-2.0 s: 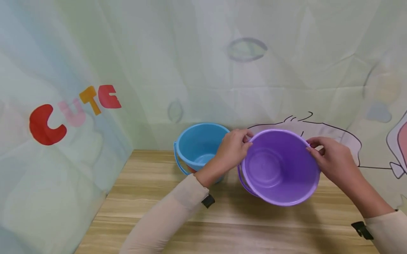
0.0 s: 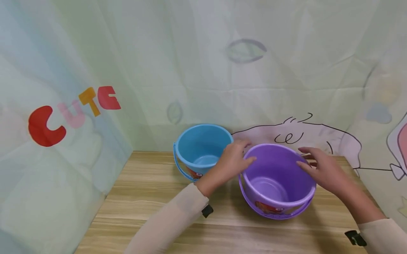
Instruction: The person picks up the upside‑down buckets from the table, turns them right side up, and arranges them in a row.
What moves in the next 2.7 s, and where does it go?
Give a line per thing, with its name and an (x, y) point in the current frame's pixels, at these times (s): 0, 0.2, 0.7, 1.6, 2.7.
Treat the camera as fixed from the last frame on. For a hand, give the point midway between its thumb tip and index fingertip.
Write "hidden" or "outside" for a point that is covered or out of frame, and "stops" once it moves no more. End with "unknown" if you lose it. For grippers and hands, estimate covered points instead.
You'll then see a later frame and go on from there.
purple plastic bucket: (277, 181) (277, 181) (277, 181) (276, 174) (275, 163)
left hand: (246, 150) (246, 152) (243, 165) (241, 161) (242, 150)
right hand: (288, 155) (290, 157) (297, 167) (294, 164) (290, 153)

